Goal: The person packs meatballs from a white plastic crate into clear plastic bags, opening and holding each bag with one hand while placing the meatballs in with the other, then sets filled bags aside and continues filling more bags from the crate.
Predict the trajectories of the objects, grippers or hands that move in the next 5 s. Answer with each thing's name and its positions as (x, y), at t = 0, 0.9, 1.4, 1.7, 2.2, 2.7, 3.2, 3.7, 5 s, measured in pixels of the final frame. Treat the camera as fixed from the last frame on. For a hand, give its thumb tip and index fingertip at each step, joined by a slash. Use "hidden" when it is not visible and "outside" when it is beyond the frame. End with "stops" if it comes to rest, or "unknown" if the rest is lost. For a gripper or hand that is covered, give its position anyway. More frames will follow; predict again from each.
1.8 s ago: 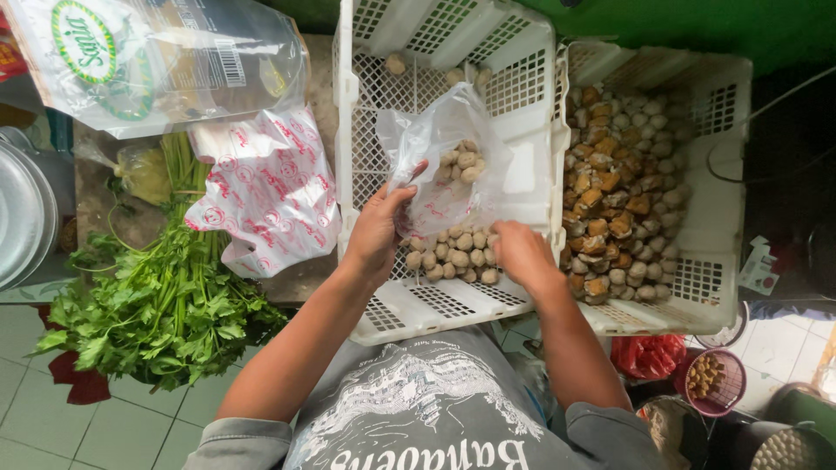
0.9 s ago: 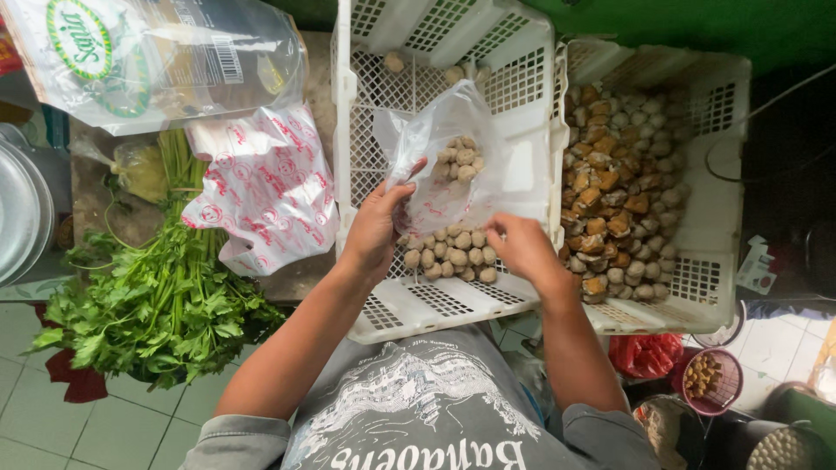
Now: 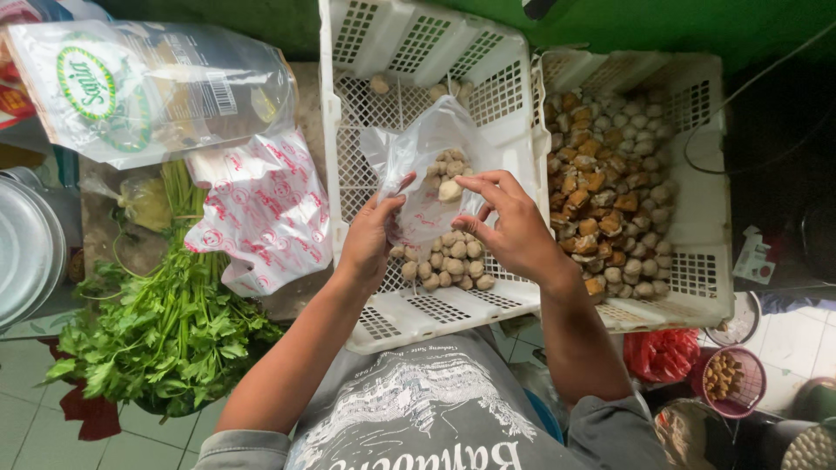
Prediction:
left hand: (400, 202)/(413, 179) (387, 185)/(404, 159) (390, 189)/(403, 166) (394, 193)/(406, 171) (395, 192)/(407, 172) (390, 190)/(405, 170) (392, 196)/(403, 177) (389, 195)/(403, 173) (390, 191)/(403, 167)
right hand: (451, 230)/(453, 191) (287, 306)/(289, 281) (463, 273)/(477, 262) (468, 268)/(476, 253) (429, 251)/(429, 245) (395, 256)/(397, 246) (444, 191)/(444, 166) (398, 261)/(397, 247) (413, 282)/(393, 265)

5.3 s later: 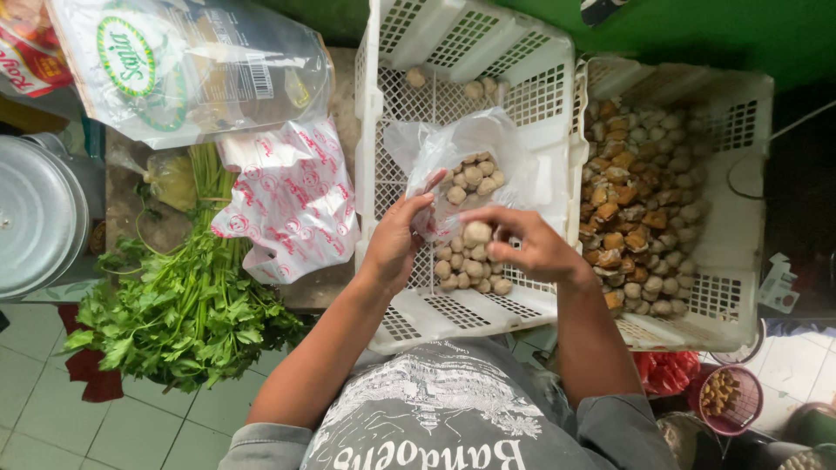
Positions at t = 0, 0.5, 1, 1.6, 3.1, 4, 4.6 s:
right hand: (477, 253)/(454, 221) (506, 272)/(501, 269) (497, 290)/(497, 276) (496, 265)/(497, 245) (503, 254)/(503, 246) (437, 259)/(440, 245) (472, 235)/(470, 220)

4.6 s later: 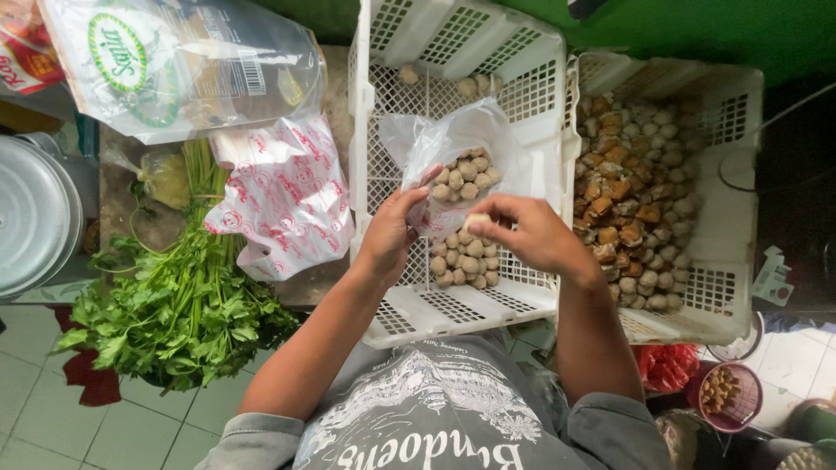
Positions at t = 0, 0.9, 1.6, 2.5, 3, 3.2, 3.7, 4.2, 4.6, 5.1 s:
meatball: hidden hidden hidden hidden (479, 254) (477, 217) hidden hidden hidden hidden
right hand: (464, 231)/(462, 217) (462, 251)/(477, 258) (440, 248)/(450, 241) (484, 213)/(484, 222) (469, 260)/(468, 250) (482, 227)/(475, 209) (469, 280)/(465, 253) (500, 234)/(473, 204) (458, 274)/(453, 259) (431, 279)/(422, 266)

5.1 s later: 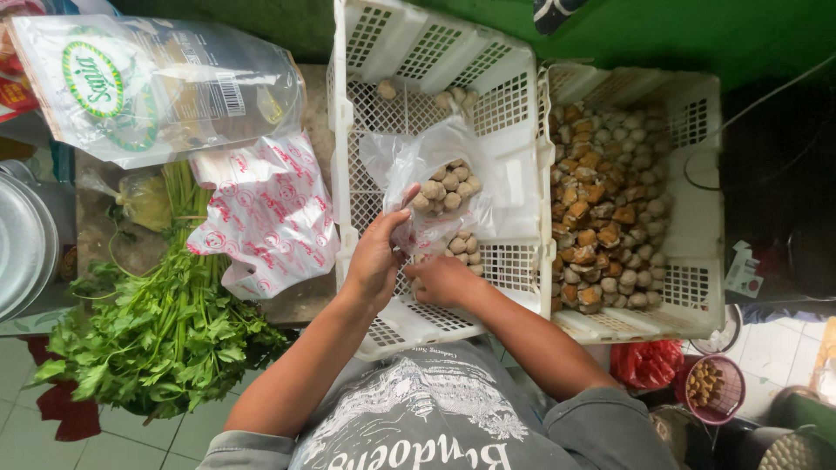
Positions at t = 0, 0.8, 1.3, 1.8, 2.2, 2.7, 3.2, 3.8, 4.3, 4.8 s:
meatball: hidden hidden hidden (424, 283) (443, 193) hidden hidden hidden hidden hidden
right hand: (418, 291)/(409, 279) (452, 271)/(446, 265) (417, 253)/(407, 235) (427, 283)/(418, 276) (453, 210)/(433, 196) (436, 264)/(437, 252) (451, 236)/(433, 210) (442, 277)/(442, 264) (450, 268)/(440, 247) (447, 266)/(443, 254)

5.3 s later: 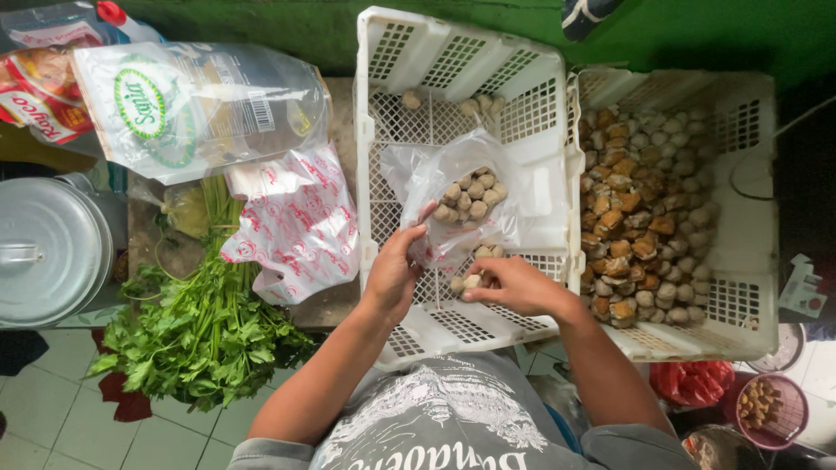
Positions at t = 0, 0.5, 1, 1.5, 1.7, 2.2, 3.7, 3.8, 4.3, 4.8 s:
right hand: (467, 294)/(472, 275) (456, 293)/(454, 277) (450, 306)/(448, 286) (474, 229)/(459, 208) (483, 244)/(470, 225) (477, 262)/(483, 247) (469, 298)/(473, 291) (471, 303)/(477, 294) (485, 223)/(471, 212) (487, 283)/(487, 255)

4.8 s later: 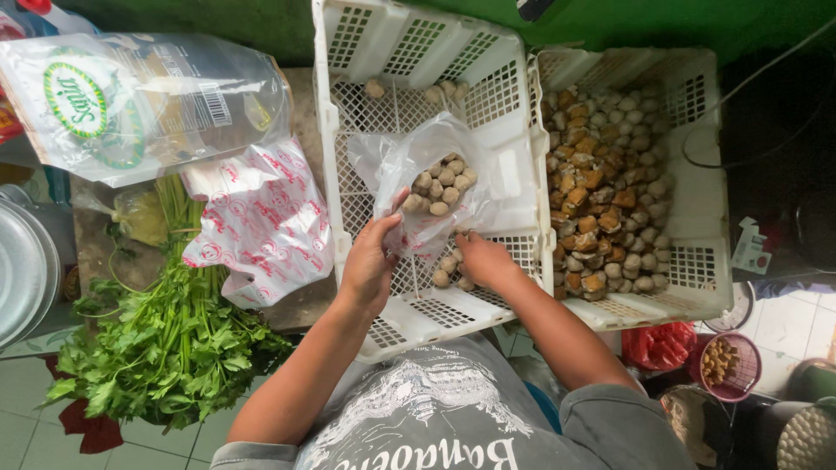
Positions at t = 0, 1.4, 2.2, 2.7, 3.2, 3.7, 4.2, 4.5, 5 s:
right hand: (463, 269)/(461, 242) (452, 275)/(451, 263) (455, 263)/(451, 246) (449, 186)/(447, 185) (458, 276)/(459, 258) (442, 214)/(424, 193) (460, 281)/(456, 264) (457, 277)/(458, 259) (475, 250)/(475, 246)

